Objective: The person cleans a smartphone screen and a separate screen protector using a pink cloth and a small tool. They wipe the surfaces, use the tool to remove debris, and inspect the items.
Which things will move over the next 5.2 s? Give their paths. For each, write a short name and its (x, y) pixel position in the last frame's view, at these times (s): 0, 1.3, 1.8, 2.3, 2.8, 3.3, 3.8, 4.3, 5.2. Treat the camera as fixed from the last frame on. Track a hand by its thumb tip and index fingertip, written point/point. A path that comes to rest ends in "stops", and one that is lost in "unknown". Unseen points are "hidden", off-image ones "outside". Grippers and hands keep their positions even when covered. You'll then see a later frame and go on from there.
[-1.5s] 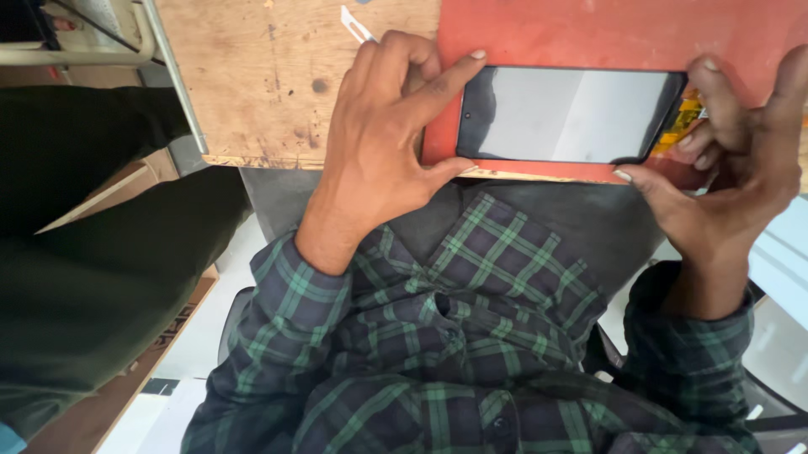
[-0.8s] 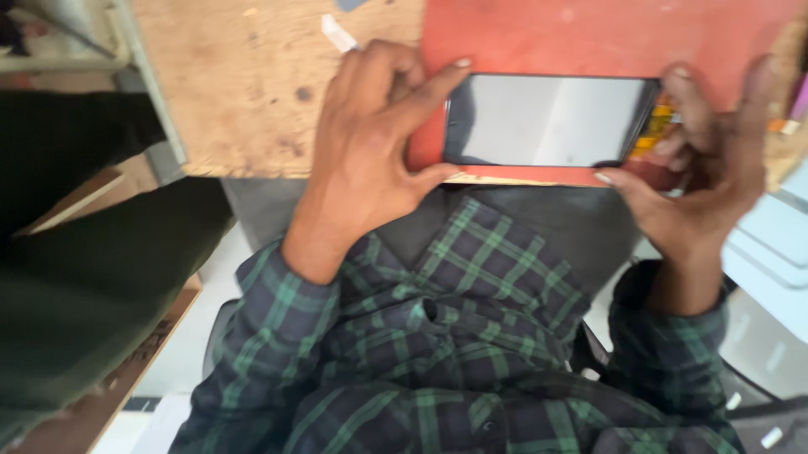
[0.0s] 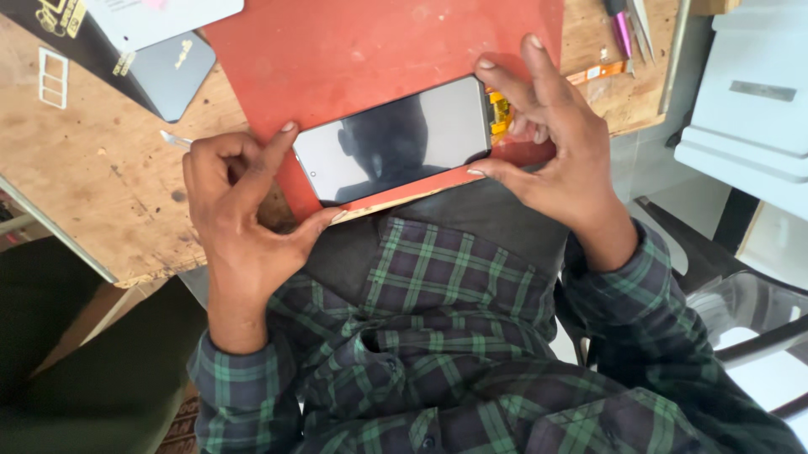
clear black-edged glass screen protector: (391, 140) (390, 142) (389, 143) (395, 141) (407, 142) (412, 144) (382, 295) (324, 422) (200, 306)
left hand: (339, 216)/(290, 132) (342, 222)/(289, 136) (339, 219)/(285, 134) (338, 217)/(278, 139) (318, 237)/(255, 156) (322, 235)/(265, 165) (333, 359)/(294, 301) outside/(300, 367) (134, 370)/(200, 246)
right hand: (469, 170)/(537, 41) (465, 176)/(529, 53) (463, 174)/(526, 50) (468, 172)/(523, 50) (474, 175)/(520, 76) (478, 176)/(539, 77) (427, 303)/(411, 262) (426, 408)/(337, 410) (283, 282)/(256, 202)

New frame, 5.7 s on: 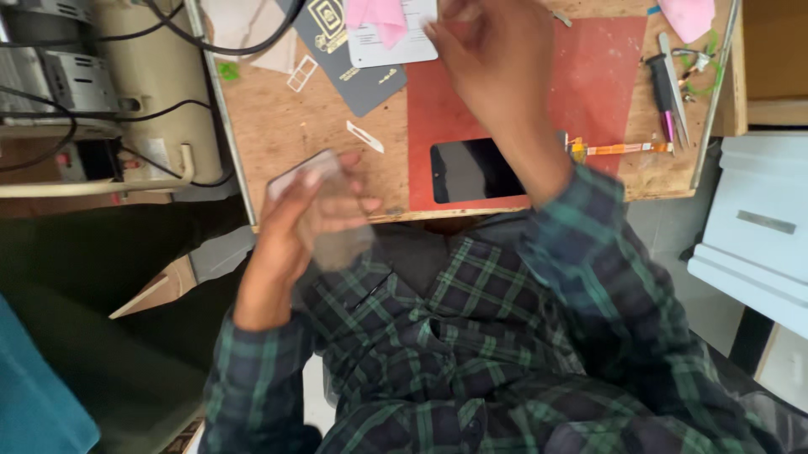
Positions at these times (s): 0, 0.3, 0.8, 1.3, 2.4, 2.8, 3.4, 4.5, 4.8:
clear black-edged glass screen protector: (322, 212) (347, 176) (401, 37) (424, 63) stops
pink cleaning cloth: (376, 19) (501, 47) (710, 94) (601, 222) (592, 326) (579, 279) (570, 271) (591, 271) (554, 266)
left hand: (311, 173)/(354, 158) (347, 147)/(354, 129) (361, 28)/outside (474, 207)/(473, 155) (561, 297)/(574, 290) (541, 262)/(551, 255) (512, 269)/(526, 256) (571, 277)/(571, 265) (534, 247)/(543, 240)

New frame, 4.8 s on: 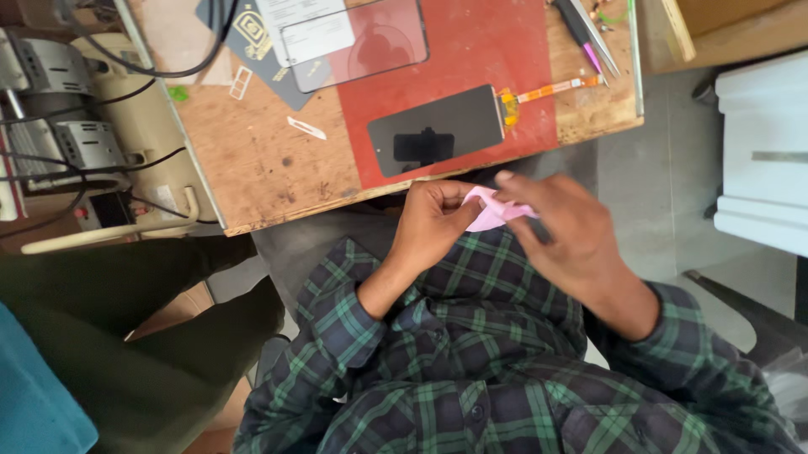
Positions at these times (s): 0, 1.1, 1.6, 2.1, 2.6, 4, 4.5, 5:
pink cleaning cloth: (495, 211) outside outside outside outside outside outside (209, 120)
left hand: (483, 200)/(494, 194) outside outside outside unknown

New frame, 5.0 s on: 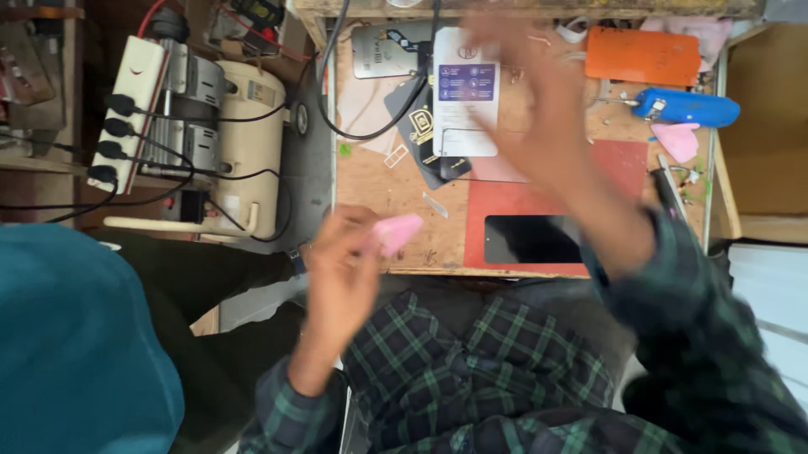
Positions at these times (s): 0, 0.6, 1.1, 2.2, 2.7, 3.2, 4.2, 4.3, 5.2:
clear black-edged glass screen protector: (492, 155) (492, 155) (492, 155) (492, 155) (492, 155) (492, 155) (492, 155) (492, 155) (549, 181)
pink cleaning cloth: (395, 235) (600, 370) (612, 276) (507, 266) (550, 289) (604, 254) (505, 244) (503, 247) (494, 299)
left hand: (380, 236)/(390, 225) (524, 355)/(528, 337) (468, 337)/(473, 320) (442, 351)/(442, 323) (431, 396)/(400, 307) (422, 387)/(367, 299) (419, 294)/(417, 268) (437, 265)/(435, 232) (464, 204)/(469, 141)

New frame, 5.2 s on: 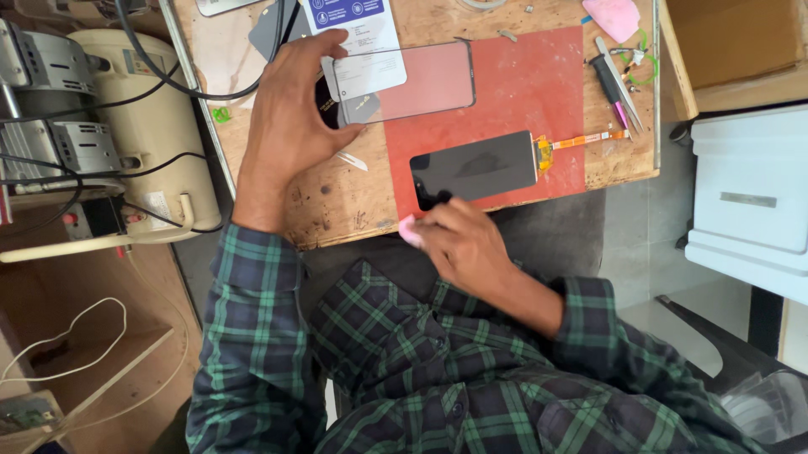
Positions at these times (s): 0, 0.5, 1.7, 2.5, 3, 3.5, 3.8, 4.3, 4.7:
clear black-edged glass screen protector: (404, 82) (264, 85) (266, 231) (269, 233) (268, 234) (270, 236) (269, 236) (268, 232) (265, 227)
pink cleaning cloth: (410, 230) (546, 170) (423, 195) (534, 148) (462, 156) (415, 171) (416, 195) (464, 189) (438, 195)
left hand: (360, 122)/(339, 35) (274, 151)/(140, 77) (294, 260)/(214, 195) (302, 257)/(218, 207) (307, 259)/(224, 209) stops
right hand: (418, 235)/(411, 222) (545, 174)/(547, 159) (423, 202)/(418, 186) (536, 147)/(536, 133) (461, 159)/(458, 144) (420, 178)/(413, 166) (427, 206)/(412, 193) (470, 195)/(461, 181) (442, 194)/(431, 186)

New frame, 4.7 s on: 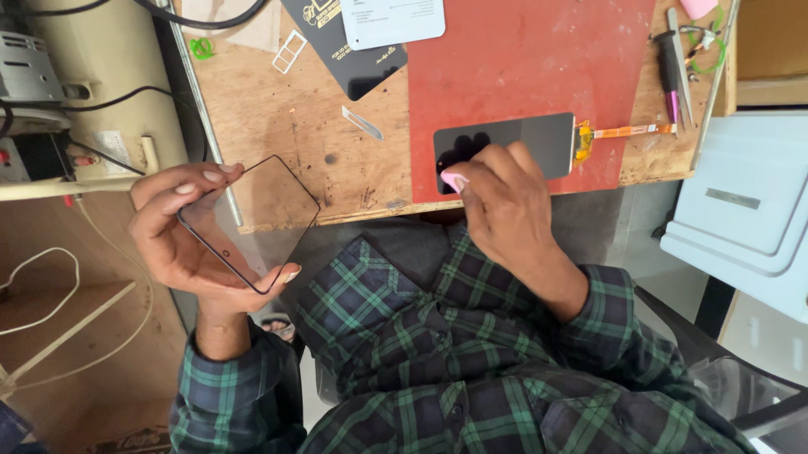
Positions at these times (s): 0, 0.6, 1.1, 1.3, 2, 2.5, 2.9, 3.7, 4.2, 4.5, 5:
clear black-edged glass screen protector: (250, 223) (251, 221) (250, 222) (247, 222) (248, 217) (257, 202) (259, 188) stops
pink cleaning cloth: (453, 180) (444, 178) (445, 168) (445, 162) (443, 165) (444, 163) (446, 171) (447, 166) (486, 155) (451, 141) (433, 158)
left hand: (301, 255)/(191, 189) (302, 256)/(185, 188) (305, 258)/(186, 191) (303, 259)/(184, 191) (305, 257)/(189, 185) (236, 235)/(237, 146) (231, 209)/(254, 140) (236, 202)/(263, 146) (237, 197)/(263, 146) (238, 194)/(263, 145) (234, 206)/(259, 145)
right hand: (458, 179)/(448, 169) (460, 180)/(445, 167) (460, 172)/(445, 165) (462, 171)/(443, 164) (461, 176)/(444, 166) (461, 178)/(442, 164) (456, 182)/(441, 165) (455, 176)/(442, 161) (487, 154)/(472, 137) (461, 149)/(448, 136) (450, 174)/(433, 160)

